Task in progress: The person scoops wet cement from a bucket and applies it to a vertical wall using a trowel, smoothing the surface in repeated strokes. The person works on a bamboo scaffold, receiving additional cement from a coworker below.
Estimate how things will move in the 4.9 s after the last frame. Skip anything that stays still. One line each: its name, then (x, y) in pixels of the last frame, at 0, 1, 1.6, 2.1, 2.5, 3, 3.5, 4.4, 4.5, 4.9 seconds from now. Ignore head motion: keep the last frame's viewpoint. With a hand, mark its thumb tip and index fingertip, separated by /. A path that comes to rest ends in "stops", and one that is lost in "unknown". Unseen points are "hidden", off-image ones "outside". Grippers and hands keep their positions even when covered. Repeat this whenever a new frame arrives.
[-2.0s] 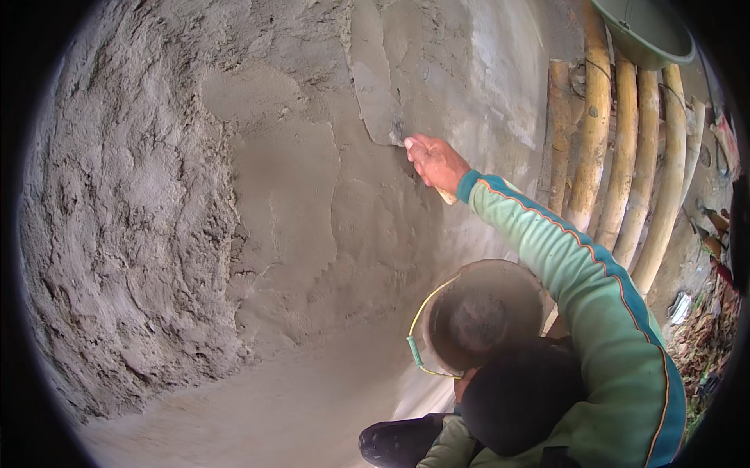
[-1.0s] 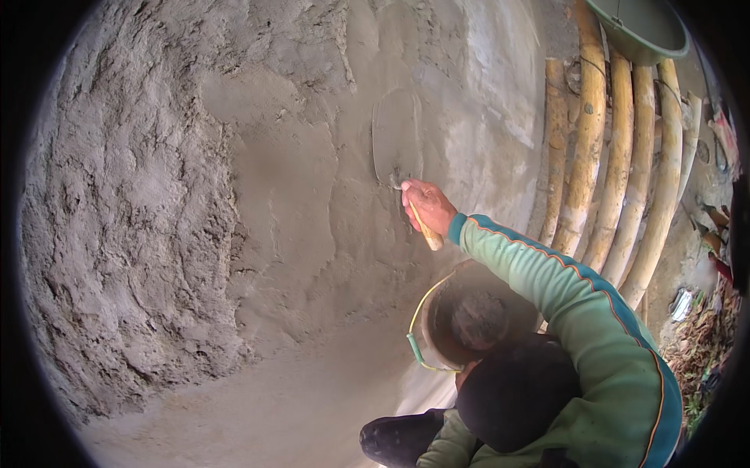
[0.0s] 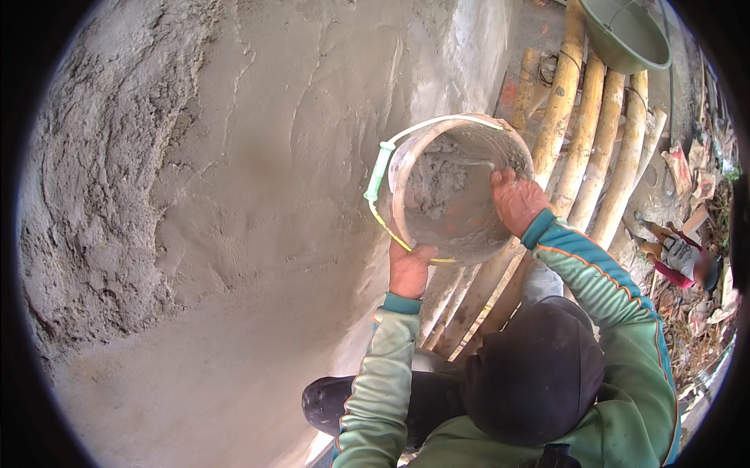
steel trowel with wooden handle: (480, 166) (490, 187) (519, 169) (488, 211) (568, 102) (396, 106) (328, 84) (341, 192) (464, 142) (613, 275)
cement bucket with yellow handle and green grip: (461, 190) (476, 179) (486, 173) (473, 179) (442, 251) (435, 274) (432, 274) (432, 273) (431, 258) (529, 162)
left hand: (430, 253)/(411, 212) (441, 226)/(426, 185) (452, 235)/(421, 167) (454, 239)/(439, 209) (429, 302)/(423, 287) (439, 319)/(436, 311) (440, 328)/(436, 322) (432, 319)/(421, 308) (430, 320)/(429, 318) (487, 236)/(489, 203)
right hand: (504, 193)/(502, 179) (514, 213)/(510, 196) (525, 193)/(531, 189) (512, 222)/(503, 241) (565, 137)/(539, 118) (382, 134)/(388, 118) (337, 91)/(340, 125) (379, 193)/(402, 210) (489, 166)/(493, 184) (637, 259)/(621, 265)

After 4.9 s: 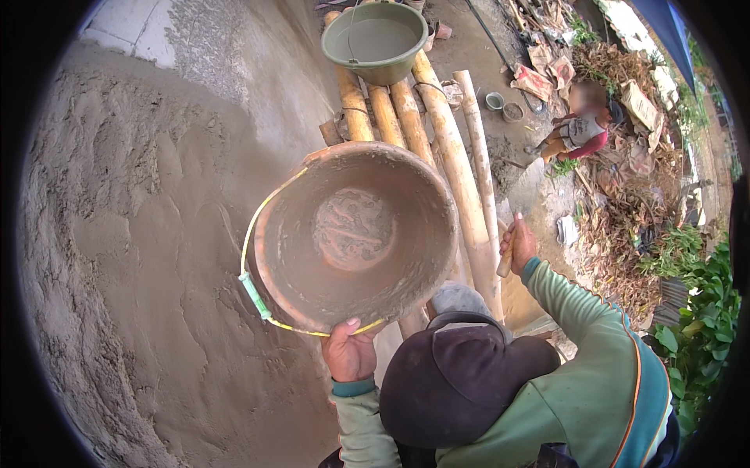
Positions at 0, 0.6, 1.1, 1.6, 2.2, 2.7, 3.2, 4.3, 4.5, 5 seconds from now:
steel trowel with wooden handle: (509, 240) (588, 215) (611, 219) (443, 198) (404, 237) (548, 267) (616, 358) (616, 363) (614, 379) (609, 424)
cement bucket with yellow handle and green grip: (354, 236) (522, 178) (530, 130) stops
left hand: (352, 320)/(343, 292) (447, 251)/(418, 226) (352, 397)/(338, 370) (329, 456)/(321, 442) (347, 455)/(336, 434) (392, 462)/(372, 446) outside unknown
right hand: (518, 210)/(509, 227) (583, 189)/(585, 184) (593, 225)/(591, 233) (453, 237)/(456, 228) (422, 275)/(428, 267) (554, 299)/(562, 289) (611, 391)/(617, 388) (609, 404)/(609, 384) (596, 419)/(594, 397) (595, 449)/(592, 444)

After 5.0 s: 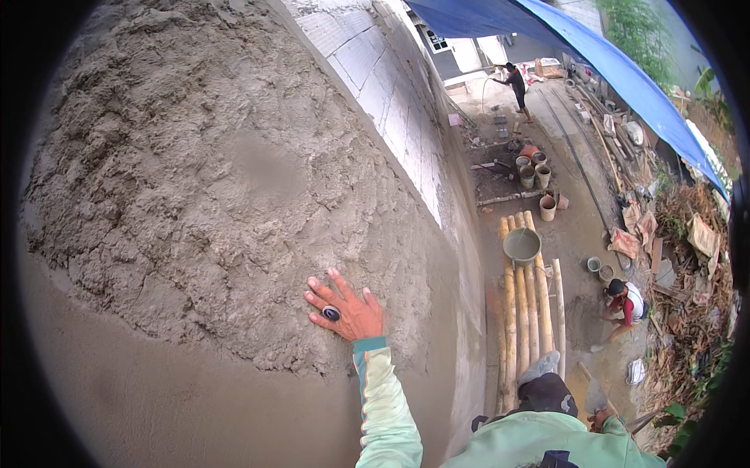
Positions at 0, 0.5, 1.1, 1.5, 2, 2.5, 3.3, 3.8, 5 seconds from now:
steel trowel with wooden handle: (596, 404) (599, 384) (613, 361) (587, 320) (567, 334) (576, 344) (594, 329) (600, 323) (599, 315)
left hand: (365, 294)/(329, 271) (346, 299)/(313, 280) (347, 286)/(307, 280) (512, 309)/(513, 302) (515, 308)/(528, 305) (513, 317)/(520, 312) (571, 307)/(581, 301) (566, 300)/(570, 295) (566, 300)/(570, 294)
right hand: (590, 419)/(590, 421) (587, 399)/(588, 399) (602, 374)/(604, 376) (583, 349)/(587, 343) (567, 359)/(569, 352) (567, 364)/(572, 362) unknown

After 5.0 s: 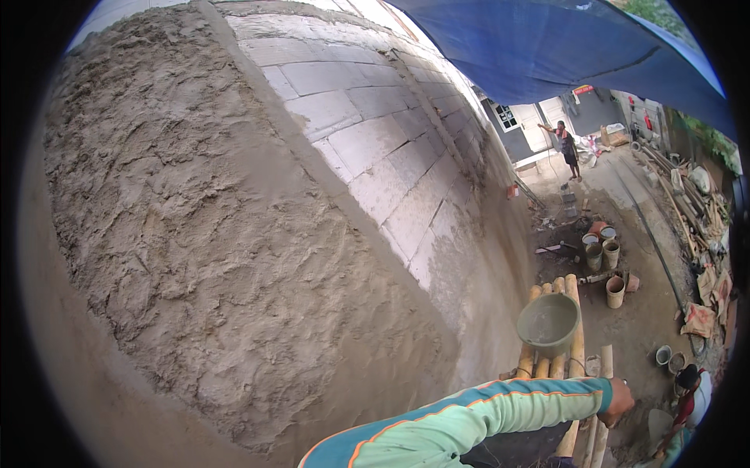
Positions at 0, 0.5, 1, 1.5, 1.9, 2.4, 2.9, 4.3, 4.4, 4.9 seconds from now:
left hand: (605, 420)/(616, 408) (621, 413)/(638, 394) (615, 405)/(630, 388) (618, 408)/(631, 392) (620, 412)/(634, 395) (620, 416)/(637, 397) stops

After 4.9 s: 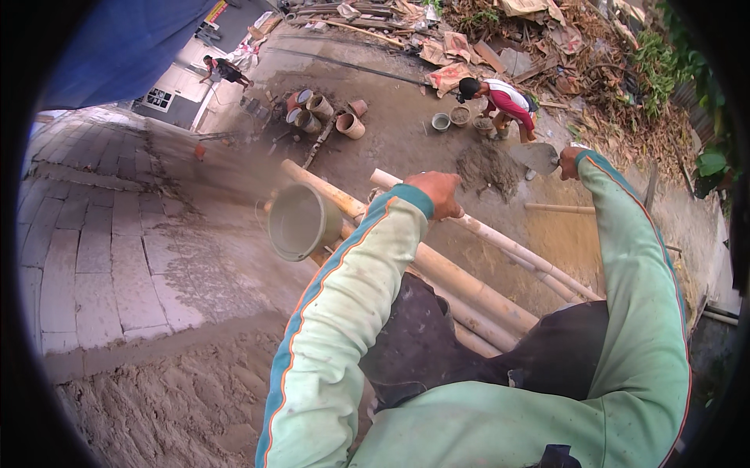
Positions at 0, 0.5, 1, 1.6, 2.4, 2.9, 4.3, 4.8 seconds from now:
steel trowel with wooden handle: (545, 159) (485, 89) (393, 63) (303, 203) (290, 235) hidden (294, 242) (294, 242)
left hand: (458, 214)/(452, 182) (479, 172)/(456, 144) (421, 126)/(410, 118) (323, 222)/(316, 217) (281, 248)/(279, 239) (359, 198)/(359, 171) (433, 290)/(448, 238) (428, 304)/(451, 241)
right hand: (563, 178)/(567, 174) (489, 99)/(486, 108) (445, 105)/(436, 102) (562, 149)/(565, 151) (623, 222)/(626, 218) (587, 265)/(589, 260) (556, 223)/(561, 211) (558, 238)/(569, 225)

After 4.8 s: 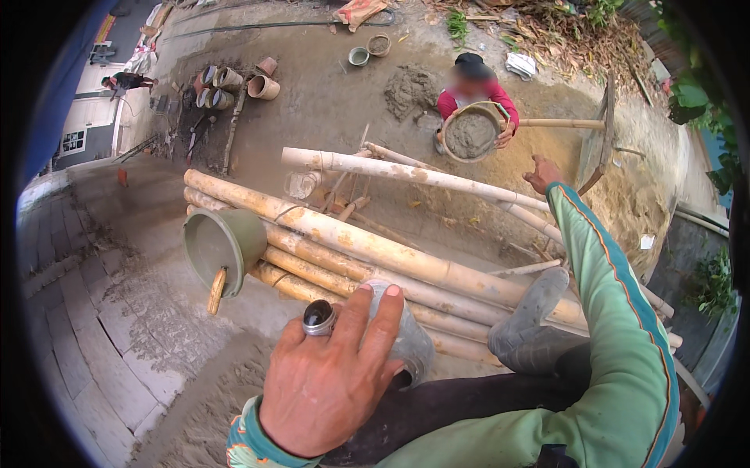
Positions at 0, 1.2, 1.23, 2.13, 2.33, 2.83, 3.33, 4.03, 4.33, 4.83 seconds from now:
cement bucket with yellow handle and green grip: (473, 132) (488, 138) (487, 137) (496, 212) (611, 237) (670, 323) (627, 356) (607, 366) (628, 350) hidden
left hand: (382, 374)/(391, 295) (388, 390)/(394, 312) (387, 391)/(394, 315) (398, 369)/(404, 349) (390, 374)/(392, 359) (426, 394)/(446, 360) (466, 368)/(477, 321) (485, 353)/(503, 303) (482, 339)/(507, 288) (482, 340)/(513, 290)
right hand: (525, 175)/(535, 157) (513, 152)/(524, 132) (512, 153)/(523, 137) (560, 191)/(562, 208) (629, 223)/(624, 243) (694, 386)/(685, 395) (644, 383)/(639, 393) (629, 418)/(618, 429) (599, 380)/(610, 383) (554, 146)/(557, 137)

